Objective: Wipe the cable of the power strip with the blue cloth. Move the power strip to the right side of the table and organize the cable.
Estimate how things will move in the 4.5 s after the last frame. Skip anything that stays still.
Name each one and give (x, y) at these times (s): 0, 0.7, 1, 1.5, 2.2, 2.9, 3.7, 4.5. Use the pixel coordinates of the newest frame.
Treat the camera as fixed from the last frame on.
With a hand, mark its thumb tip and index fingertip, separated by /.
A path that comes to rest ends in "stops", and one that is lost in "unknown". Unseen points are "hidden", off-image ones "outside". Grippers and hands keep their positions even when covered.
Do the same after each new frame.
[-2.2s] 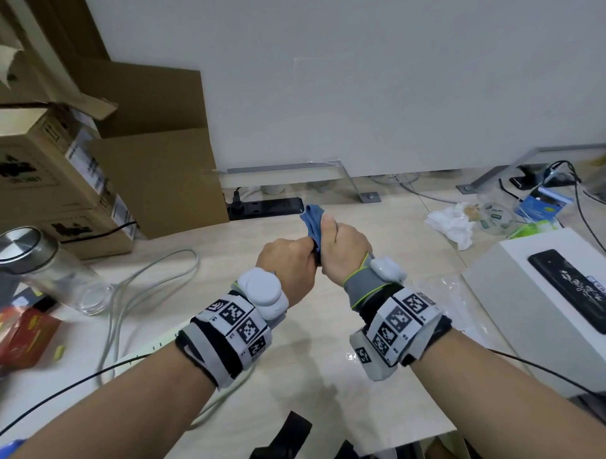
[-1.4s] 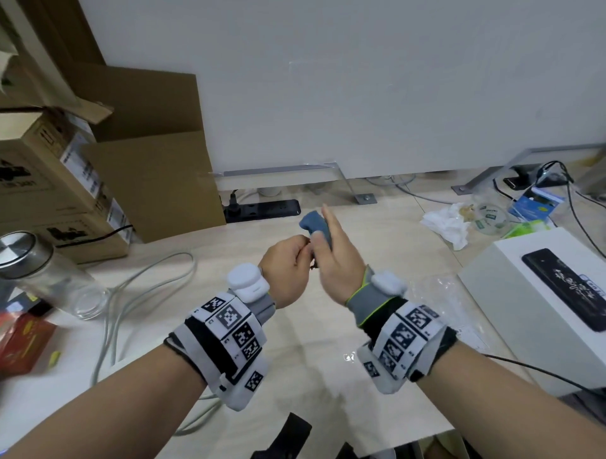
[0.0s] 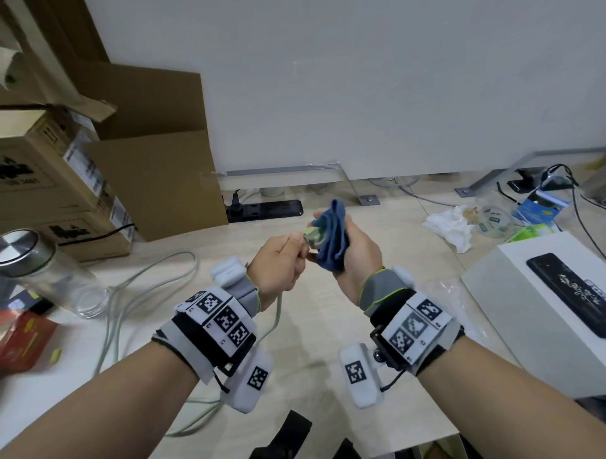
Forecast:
blue cloth: (331, 237) (340, 233) (321, 230) (335, 236) (323, 253) (318, 299) (248, 318) (92, 362)
cream power strip: (154, 356) (154, 356) (154, 356) (154, 356) (154, 356) (170, 351) (214, 345) (214, 345)
grey power cable with plug: (312, 237) (320, 235) (312, 242) (318, 230) (312, 263) (252, 299) (294, 305) (294, 305)
left hand: (299, 232)/(303, 255) (314, 239)/(315, 264) (315, 252)/(317, 259) (313, 251)/(309, 243) (310, 278)/(305, 278) (188, 381)/(174, 324) (221, 286)/(235, 292) (66, 344)/(72, 344)
right hand: (333, 216)/(317, 222) (342, 216)/(325, 219) (329, 217)/(313, 228) (343, 212)/(321, 223) (327, 245)/(316, 260) (321, 301)/(322, 308) (259, 303)/(245, 289) (120, 360)/(99, 339)

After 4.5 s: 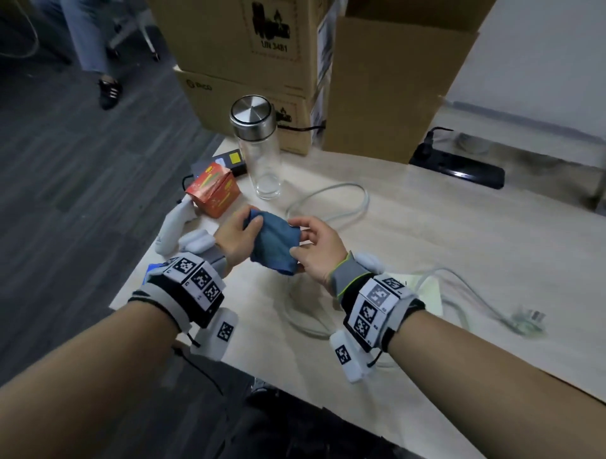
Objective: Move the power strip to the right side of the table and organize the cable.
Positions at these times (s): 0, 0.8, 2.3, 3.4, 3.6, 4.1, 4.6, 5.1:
blue cloth: (275, 242) (237, 231) hidden hidden hidden hidden hidden hidden
cream power strip: (412, 293) (412, 293) (439, 262) outside outside outside outside outside
grey power cable with plug: (473, 293) (473, 293) (477, 323) (557, 287) (575, 277) (557, 270) (530, 240) (515, 256)
left hand: (261, 216)/(265, 219) (228, 211)/(237, 214) (379, 256)/(413, 231) (548, 275)/(544, 275) (562, 260)/(565, 266) (541, 258)/(550, 255) (497, 225)/(513, 214) (513, 273)/(505, 241)
right hand: (295, 253)/(286, 226) (247, 222)/(247, 210) (483, 325)/(473, 317) outside outside/(598, 361) (560, 357)/outside outside (596, 307)/outside

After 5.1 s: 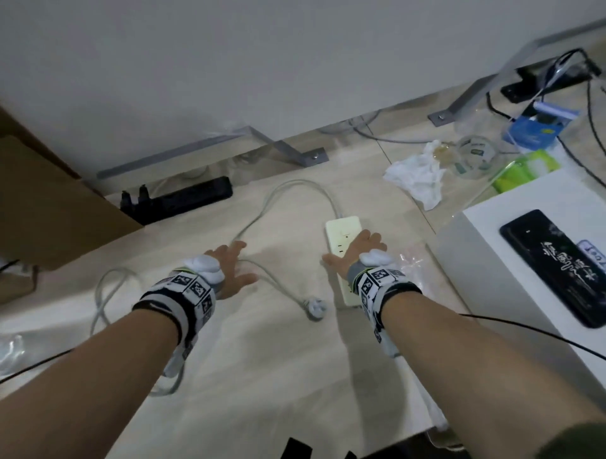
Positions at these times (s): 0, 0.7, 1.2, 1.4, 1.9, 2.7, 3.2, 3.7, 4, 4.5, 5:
cream power strip: (347, 256) (336, 234) stops
grey power cable with plug: (246, 260) (241, 247) (241, 247) (241, 247) (241, 247) (241, 247) (241, 247) (241, 247) (276, 168) (280, 166) (285, 165)
clear plastic bag of zip ties: (417, 279) (420, 322) (420, 321) (417, 309) (412, 290) (427, 322) stops
white zip tie: hidden hidden hidden hidden hidden (376, 141) (367, 125) (323, 172) (325, 152) hidden hidden
left hand: (254, 274)/(242, 247) (375, 330)/(387, 301) (338, 294)/(354, 260) (362, 312)/(385, 286) (343, 282)/(348, 247) (360, 248)/(360, 220) (309, 197)/(308, 211) (277, 173)/(275, 173) (266, 173)/(258, 167) unknown
right hand: (323, 255)/(366, 238) (459, 391)/(454, 385) (455, 402)/(467, 391) (438, 368)/(447, 357) (383, 291)/(388, 286) (361, 183)/(367, 181) (340, 169)/(344, 155) (349, 170)/(344, 177) (343, 154)/(340, 161) (300, 164)/(302, 159) (284, 166)/(298, 150)

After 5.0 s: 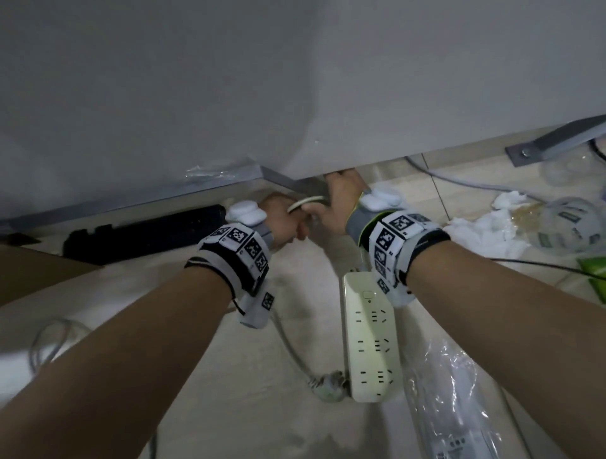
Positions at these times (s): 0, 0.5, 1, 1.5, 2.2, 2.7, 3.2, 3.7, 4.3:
white zip tie: hidden hidden hidden (335, 193) (324, 186) (324, 186) (319, 189) (322, 188) (327, 192)
left hand: (304, 205)/(310, 221) (311, 210)/(306, 213) (300, 209)/(311, 212) (315, 206)/(312, 217) (315, 206)/(313, 218) (313, 205)/(313, 215) (321, 202)/(313, 215) (319, 209)/(317, 214) (312, 197)/(312, 211)
right hand: (302, 206)/(323, 180) (325, 209)/(320, 185) (322, 202)/(323, 184) (340, 200)/(337, 193) (323, 195)/(323, 206) (321, 196)/(323, 207) (313, 201)/(316, 207) (314, 208)/(318, 208) (345, 198)/(339, 194)

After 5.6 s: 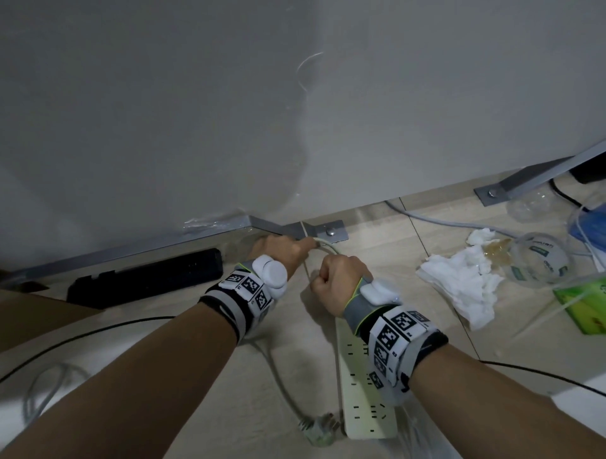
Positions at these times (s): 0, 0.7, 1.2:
cream power strip: (365, 379) (363, 366) (364, 375)
grey power cable with plug: (320, 243) (258, 309) (211, 346)
left hand: (305, 252)/(317, 237) (320, 384)/(316, 357) (220, 388)/(227, 371)
right hand: (317, 277)/(323, 285) (329, 339)/(356, 298) (339, 384)/(355, 322)

